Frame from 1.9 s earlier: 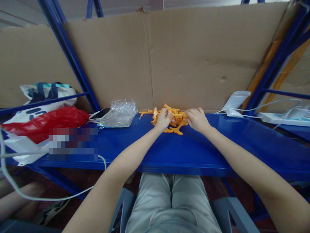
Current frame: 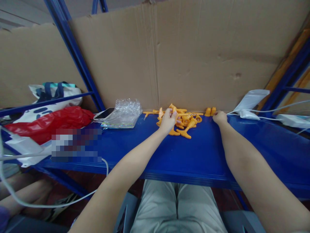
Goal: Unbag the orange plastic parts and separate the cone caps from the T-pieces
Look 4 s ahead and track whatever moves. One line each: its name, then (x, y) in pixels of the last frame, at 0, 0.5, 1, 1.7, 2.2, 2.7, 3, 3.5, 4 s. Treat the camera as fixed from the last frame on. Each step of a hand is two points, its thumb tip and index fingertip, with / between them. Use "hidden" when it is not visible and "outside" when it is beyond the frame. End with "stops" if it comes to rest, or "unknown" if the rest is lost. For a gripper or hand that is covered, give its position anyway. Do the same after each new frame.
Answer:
orange plastic T-piece: (175, 114) (156, 102) (145, 111) (150, 110) hidden hidden hidden hidden (149, 112)
orange plastic T-piece: hidden hidden (155, 112) (155, 112) (155, 112) (156, 112) (156, 111) (158, 109) (157, 97)
left hand: (177, 109)/(175, 111) (157, 100)/(157, 102) (147, 111)/(147, 112) (149, 112)/(147, 110) (148, 108)/(147, 107) (158, 110)/(161, 109) (155, 114)/(156, 108) (156, 109)/(157, 105) (149, 85)/(152, 82)
right hand: (214, 116)/(213, 114) (215, 117)/(213, 114) (214, 117)/(212, 115) (212, 117)/(211, 115) (212, 117)/(211, 115) (213, 116)/(211, 114) (212, 115)/(210, 115) (213, 116)/(210, 114) (215, 109)/(211, 108)

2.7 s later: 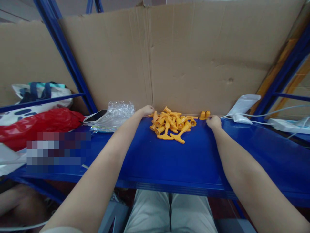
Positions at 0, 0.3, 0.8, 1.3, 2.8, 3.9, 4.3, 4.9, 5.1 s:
orange plastic T-piece: (151, 115) (151, 114) (153, 112) (151, 99) (175, 116) stops
left hand: (152, 113)/(156, 111) (149, 117)/(151, 111) (151, 111)/(151, 108) (142, 88)/(146, 85) (173, 117)/(172, 117) (170, 116)/(170, 114) stops
right hand: (207, 119)/(206, 118) (207, 119)/(205, 118) (207, 119)/(205, 118) (209, 113)/(205, 111) (181, 119)/(181, 116) (187, 116)/(181, 113) (184, 119)/(181, 115) stops

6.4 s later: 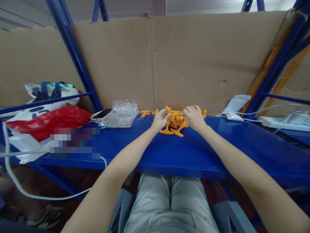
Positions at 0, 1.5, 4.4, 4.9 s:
orange plastic T-piece: (174, 113) (168, 114) hidden (147, 110)
orange cone cap: (184, 115) (206, 118) (199, 115) (199, 115)
right hand: (185, 114)/(182, 115) (205, 116)/(206, 114) (198, 122)/(196, 117) (198, 122)/(195, 118)

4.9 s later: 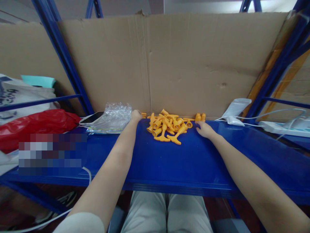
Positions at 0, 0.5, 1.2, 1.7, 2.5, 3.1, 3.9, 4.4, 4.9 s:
orange plastic T-piece: (175, 138) (175, 138) (175, 138) (175, 138) (183, 138) (179, 125) (173, 115) (168, 115) (168, 114)
orange cone cap: (183, 129) (183, 129) (183, 129) (183, 129) hidden hidden (189, 109) (185, 113) (184, 113)
right hand: (197, 127)/(194, 122) (196, 127)/(193, 122) (196, 128)/(192, 123) (187, 124)/(181, 123) (180, 133)/(179, 135) (177, 123)/(176, 120) (174, 120)/(174, 112) (179, 113)/(180, 107) (180, 112)/(184, 113)

